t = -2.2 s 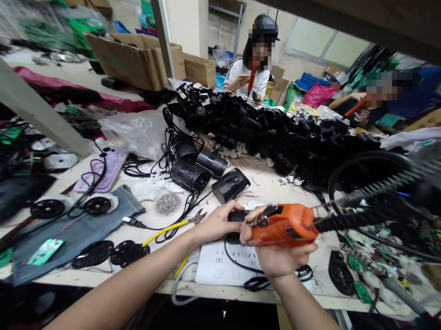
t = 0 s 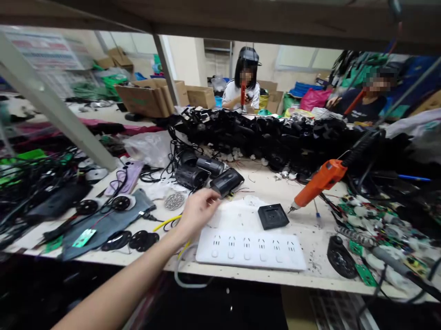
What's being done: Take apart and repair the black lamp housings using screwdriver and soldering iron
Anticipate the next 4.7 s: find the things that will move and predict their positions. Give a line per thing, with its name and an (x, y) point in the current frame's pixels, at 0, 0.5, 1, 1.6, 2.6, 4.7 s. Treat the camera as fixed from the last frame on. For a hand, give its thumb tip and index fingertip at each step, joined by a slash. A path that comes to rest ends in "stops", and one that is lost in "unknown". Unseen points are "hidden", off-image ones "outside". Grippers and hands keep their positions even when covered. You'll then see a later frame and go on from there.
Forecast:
black lamp housing with cord: (227, 182) (227, 182) (214, 177) (245, 173) (238, 207) (243, 208)
left hand: (218, 201)/(220, 200) (194, 187)/(193, 190) (205, 156)/(205, 160) (237, 171)/(226, 174) (240, 215)/(233, 196) (229, 223)/(229, 204)

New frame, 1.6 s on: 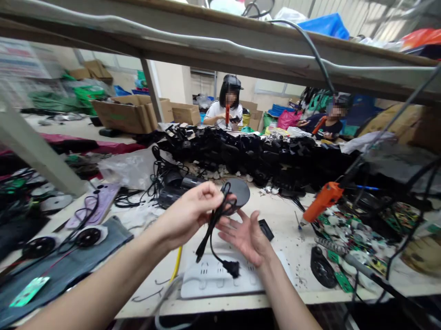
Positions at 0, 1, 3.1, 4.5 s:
orange electric screwdriver: (322, 203) (322, 203) (322, 203) (348, 237)
black lamp housing with cord: (233, 195) (227, 227) (232, 228) (234, 230)
left hand: (227, 196)/(216, 199) (229, 236)/(221, 216) (219, 247)/(218, 226) (205, 248)/(200, 250)
right hand: (253, 206)/(228, 207) (231, 205)/(237, 209) (156, 205)/(150, 211) (302, 217)/(297, 203)

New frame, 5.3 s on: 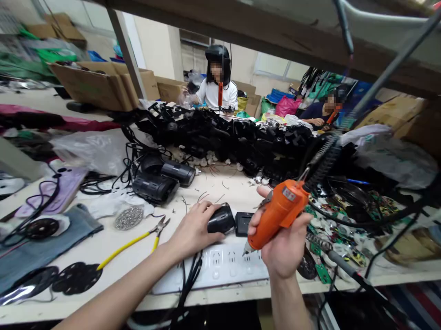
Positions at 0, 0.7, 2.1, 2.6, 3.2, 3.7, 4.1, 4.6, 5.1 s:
orange electric screwdriver: (277, 214) (247, 209) (237, 181) (201, 180) (193, 180) (197, 180) (193, 185) (215, 185) (194, 216)
black lamp housing with cord: (218, 221) (214, 223) (218, 227) (204, 230) (201, 230) (201, 229) (201, 231) (203, 226) (204, 224)
left hand: (223, 236)/(223, 208) (219, 238)/(217, 217) (223, 240)/(222, 216) (197, 243)/(198, 212) (197, 242)/(196, 212) (197, 241)/(196, 213) (198, 243)/(198, 216) (198, 242)/(200, 216) (195, 241)/(200, 215)
right hand: (316, 216)/(262, 192) (268, 227)/(231, 199) (256, 183)/(227, 177) (220, 179)/(190, 177) (206, 180)/(184, 181) (211, 184)/(189, 182) (209, 188)/(186, 184) (227, 208)/(199, 182) (213, 239)/(189, 207)

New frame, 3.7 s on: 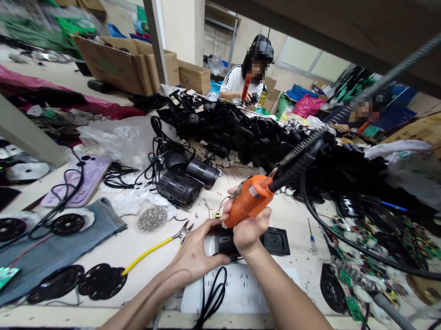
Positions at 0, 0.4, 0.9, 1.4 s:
orange electric screwdriver: (248, 201) (250, 211) (307, 233) (274, 268)
right hand: (271, 212)/(231, 196) (274, 220)/(232, 202) (328, 273)/(259, 209) (308, 314)/(246, 239)

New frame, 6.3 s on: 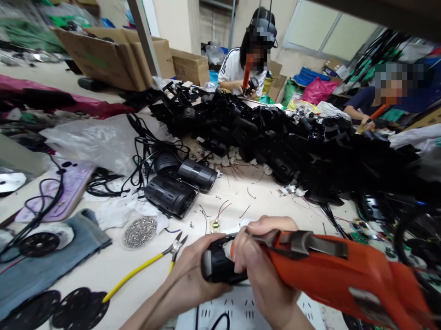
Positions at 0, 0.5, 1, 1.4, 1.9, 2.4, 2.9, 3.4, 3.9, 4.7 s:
orange electric screwdriver: hidden (250, 304) hidden (361, 214) (412, 251) stops
black lamp housing with cord: (226, 259) (229, 259) (231, 259) (232, 253) (233, 254) (230, 254) (227, 249) (227, 253) (223, 256) (219, 253)
small blue-handled screwdriver: hidden (310, 256) (319, 251) (322, 249) (324, 247) (252, 277) (233, 261) (225, 277) (224, 276) hidden

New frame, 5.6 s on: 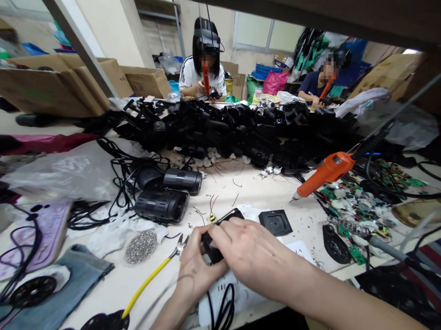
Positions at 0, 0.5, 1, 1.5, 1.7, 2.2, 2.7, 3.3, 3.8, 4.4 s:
right hand: (225, 241)/(218, 243) (223, 244)/(220, 243) (223, 241)/(216, 245) (218, 246)/(211, 254) (216, 238)/(212, 241) (215, 239)/(210, 237) (214, 240)/(209, 237) (213, 247)/(200, 242) (214, 246)/(198, 245) (212, 244)/(196, 231)

